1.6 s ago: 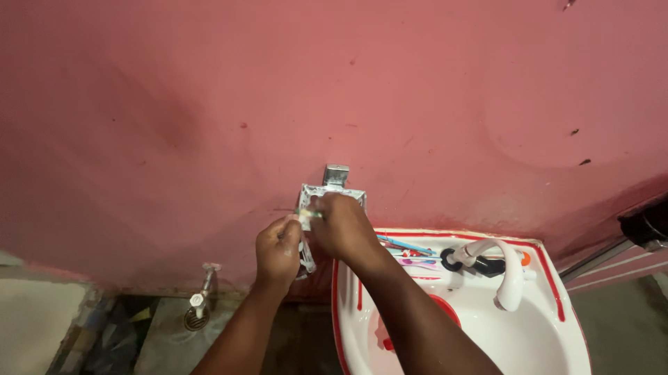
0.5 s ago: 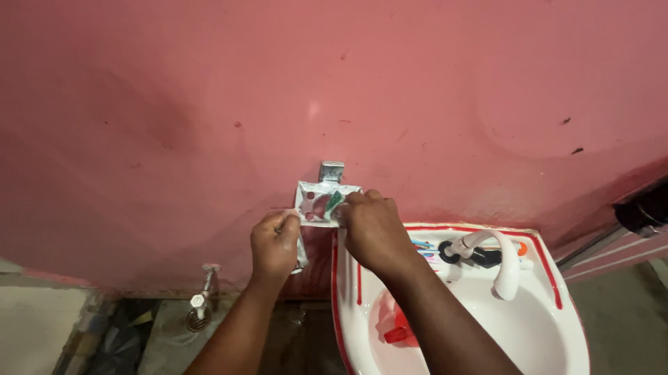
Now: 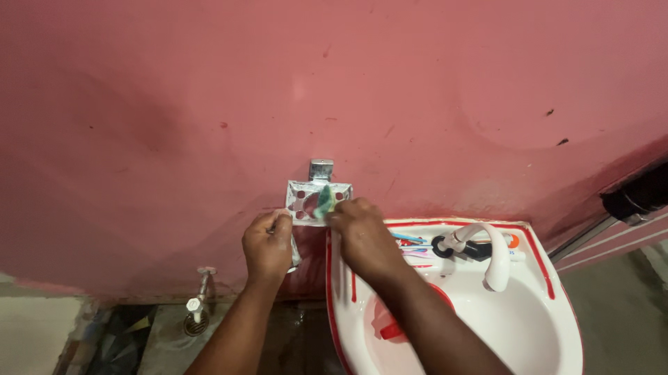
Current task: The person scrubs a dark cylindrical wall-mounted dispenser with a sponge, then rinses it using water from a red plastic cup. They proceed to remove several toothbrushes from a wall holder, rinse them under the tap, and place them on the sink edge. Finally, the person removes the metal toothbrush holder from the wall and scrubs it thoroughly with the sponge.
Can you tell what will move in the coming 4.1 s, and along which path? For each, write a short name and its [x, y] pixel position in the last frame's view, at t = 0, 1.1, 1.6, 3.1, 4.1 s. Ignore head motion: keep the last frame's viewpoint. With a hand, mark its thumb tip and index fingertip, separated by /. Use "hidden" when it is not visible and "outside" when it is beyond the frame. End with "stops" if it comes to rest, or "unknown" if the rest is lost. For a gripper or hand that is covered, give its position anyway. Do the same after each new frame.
green and yellow sponge: [327, 203] [341, 211] [342, 193] [321, 187] [297, 196]
left hand: [285, 214]/[289, 215] [314, 215]/[324, 228] [294, 207]/[303, 222] stops
right hand: [347, 229]/[326, 218] [347, 207]/[342, 204] [344, 195]/[349, 193] [314, 208]/[323, 191] [303, 199]/[298, 198]

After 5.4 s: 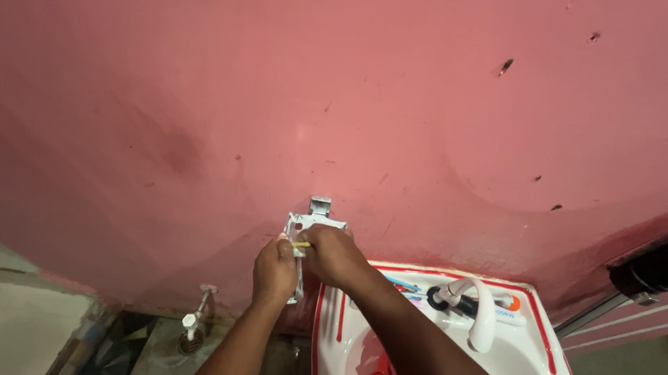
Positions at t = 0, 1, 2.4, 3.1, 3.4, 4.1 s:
green and yellow sponge: [301, 246] [316, 228] [324, 202] [313, 204] [303, 206] [313, 219]
right hand: [310, 250]/[302, 247] [325, 234]/[319, 229] [327, 217]/[322, 200] [319, 222]/[311, 212] [306, 229]/[299, 215] [304, 238]/[300, 229]

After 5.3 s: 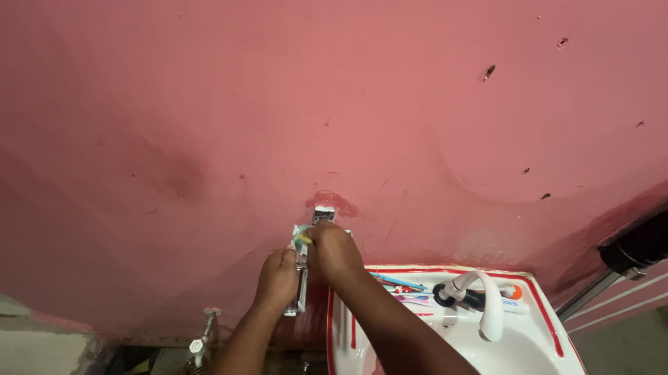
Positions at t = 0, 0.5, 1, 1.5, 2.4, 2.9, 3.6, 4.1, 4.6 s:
green and yellow sponge: [303, 236] [322, 260] [341, 249] [341, 253] [316, 259] [323, 226] [353, 243] [345, 244] [338, 270]
right hand: [312, 241]/[303, 236] [328, 266]/[313, 262] [343, 257]/[346, 253] [346, 255]/[341, 254] [325, 272]/[314, 255] [328, 232]/[325, 227] [355, 245]/[354, 238] [354, 237]/[342, 234] [359, 274]/[345, 261]

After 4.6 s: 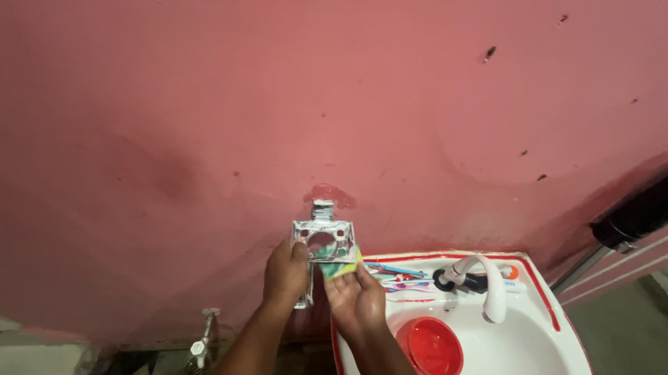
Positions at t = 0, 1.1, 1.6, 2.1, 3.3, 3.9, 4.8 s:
green and yellow sponge: [339, 261] [318, 256] [324, 274] [297, 240] [302, 245] [337, 242] [295, 251]
left hand: [300, 240]/[303, 247] [297, 247]/[289, 249] [298, 251]/[306, 247] [295, 245]/[305, 248] [293, 253]/[306, 240] [292, 253]/[299, 242] [292, 252]/[304, 246]
right hand: [361, 264]/[346, 252] [377, 249]/[320, 238] [335, 281]/[327, 269] [305, 253]/[293, 235] [308, 250]/[305, 245] [345, 243]/[342, 238] [305, 256]/[302, 247]

